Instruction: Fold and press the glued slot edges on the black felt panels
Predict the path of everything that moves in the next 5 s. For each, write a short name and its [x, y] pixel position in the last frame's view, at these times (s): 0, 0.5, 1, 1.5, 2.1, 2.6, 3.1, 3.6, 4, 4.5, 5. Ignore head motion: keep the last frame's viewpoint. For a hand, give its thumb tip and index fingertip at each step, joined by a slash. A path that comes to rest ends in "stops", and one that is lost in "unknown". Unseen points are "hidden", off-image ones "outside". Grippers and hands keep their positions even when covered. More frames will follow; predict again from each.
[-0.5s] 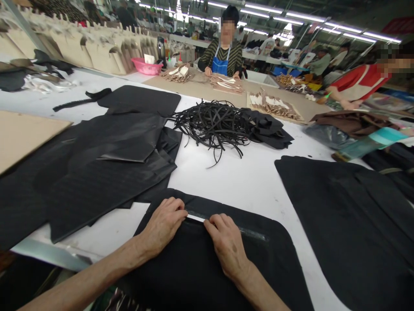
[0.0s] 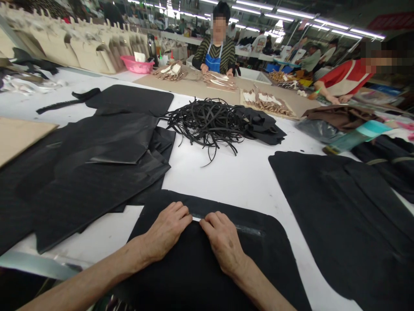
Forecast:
black felt panel with slot: [204, 261] [208, 260] [209, 262] [213, 257] [210, 260] [200, 260] [202, 259] [200, 258] [200, 256] [199, 252] [200, 250]
left hand: [188, 223]/[190, 226] [185, 235]/[197, 222] [191, 234]/[214, 226] [188, 230]/[216, 226] [191, 234]/[215, 225] [166, 236]/[179, 223] [159, 227]/[173, 216] [155, 223]/[172, 213] [170, 215]/[180, 217] [177, 211]/[184, 211] [179, 206]/[184, 208]
right hand: [204, 227]/[200, 227] [211, 235]/[204, 226] [241, 244]/[233, 234] [272, 251]/[262, 242] [241, 242]/[230, 229] [229, 240]/[216, 228] [184, 229]/[177, 218] [184, 231]/[173, 214] [201, 224]/[197, 225] [196, 217]/[191, 217] [195, 214]/[196, 213]

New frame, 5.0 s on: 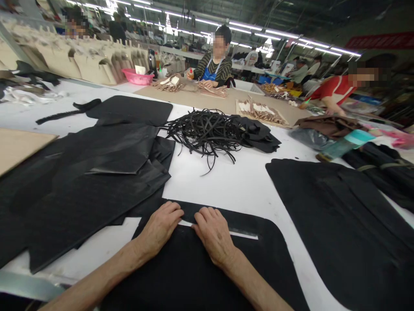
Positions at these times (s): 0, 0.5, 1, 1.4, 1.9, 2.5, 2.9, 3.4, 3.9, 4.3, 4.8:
black felt panel with slot: [202, 263] [218, 252] [220, 252] [220, 254] [225, 262] [231, 273] [244, 263] [262, 258] [264, 261] [266, 266] [246, 276]
left hand: [180, 216]/[185, 218] [181, 214]/[182, 221] [182, 212]/[182, 218] [179, 215]/[186, 213] [185, 225]/[203, 221] [184, 229]/[196, 224] [201, 239]/[213, 228] [210, 243]/[225, 228] [216, 241]/[244, 230] [217, 240]/[243, 232] [207, 239]/[218, 225]
right hand: [196, 224]/[197, 224] [231, 224]/[230, 230] [232, 222]/[231, 229] [232, 220]/[231, 227] [233, 221]/[232, 227] [229, 223]/[228, 229] [237, 229]/[237, 227] [248, 227]/[248, 232] [252, 231]/[253, 225] [264, 226]/[262, 226] [256, 230]/[257, 235]

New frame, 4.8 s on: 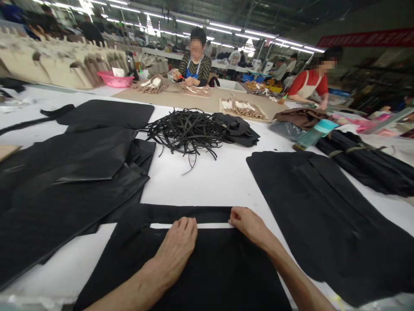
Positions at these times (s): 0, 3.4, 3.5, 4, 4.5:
black felt panel with slot: [189, 261] [252, 158] stops
black felt panel with slot: [68, 162] [68, 162] [68, 162] [25, 181] [116, 227]
left hand: [185, 235]/[197, 221] [123, 219]/[138, 212] [112, 209]/[123, 200] [71, 171]/[81, 174] [125, 233]/[139, 222]

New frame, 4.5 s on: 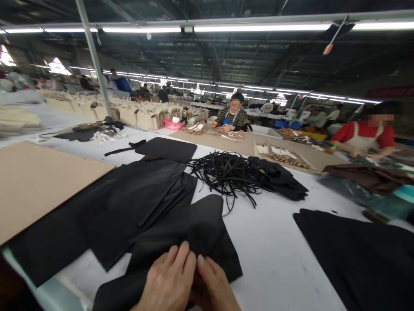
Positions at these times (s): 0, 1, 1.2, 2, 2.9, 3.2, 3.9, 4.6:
black felt panel with slot: [178, 255] [224, 284] [231, 294] [227, 289] outside outside outside outside
left hand: [183, 264]/[193, 257] [230, 222]/[222, 238] [236, 233]/[229, 249] unknown
right hand: [201, 254]/[189, 258] [236, 272]/[235, 238] [239, 255]/[227, 245] [321, 270]/[319, 286] outside outside outside [244, 284]/[249, 292]

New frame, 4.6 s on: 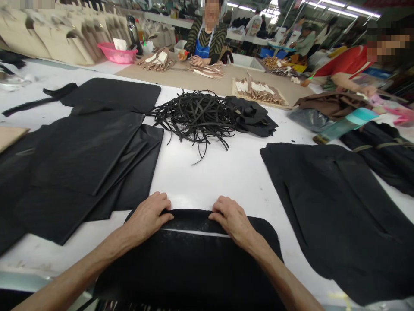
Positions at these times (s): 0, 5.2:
left hand: [171, 213]/[167, 216] [154, 217]/[161, 209]
right hand: [211, 214]/[215, 218] [256, 229]/[256, 217]

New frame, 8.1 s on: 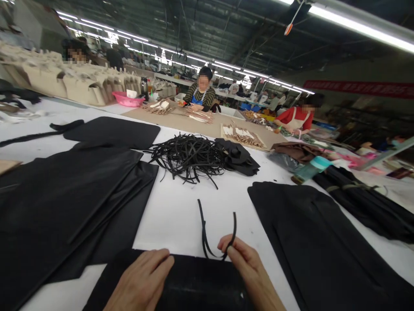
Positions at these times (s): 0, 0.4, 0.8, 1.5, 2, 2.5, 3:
black felt panel with slot: [188, 287] outside stops
thin black strip: [219, 254] [224, 266] [186, 310] outside outside outside outside
left hand: [159, 273]/[175, 261] [211, 268]/[213, 249] [191, 253]/[203, 261] outside outside outside outside
right hand: [227, 245]/[221, 252] [222, 255]/[218, 269] outside outside outside outside outside

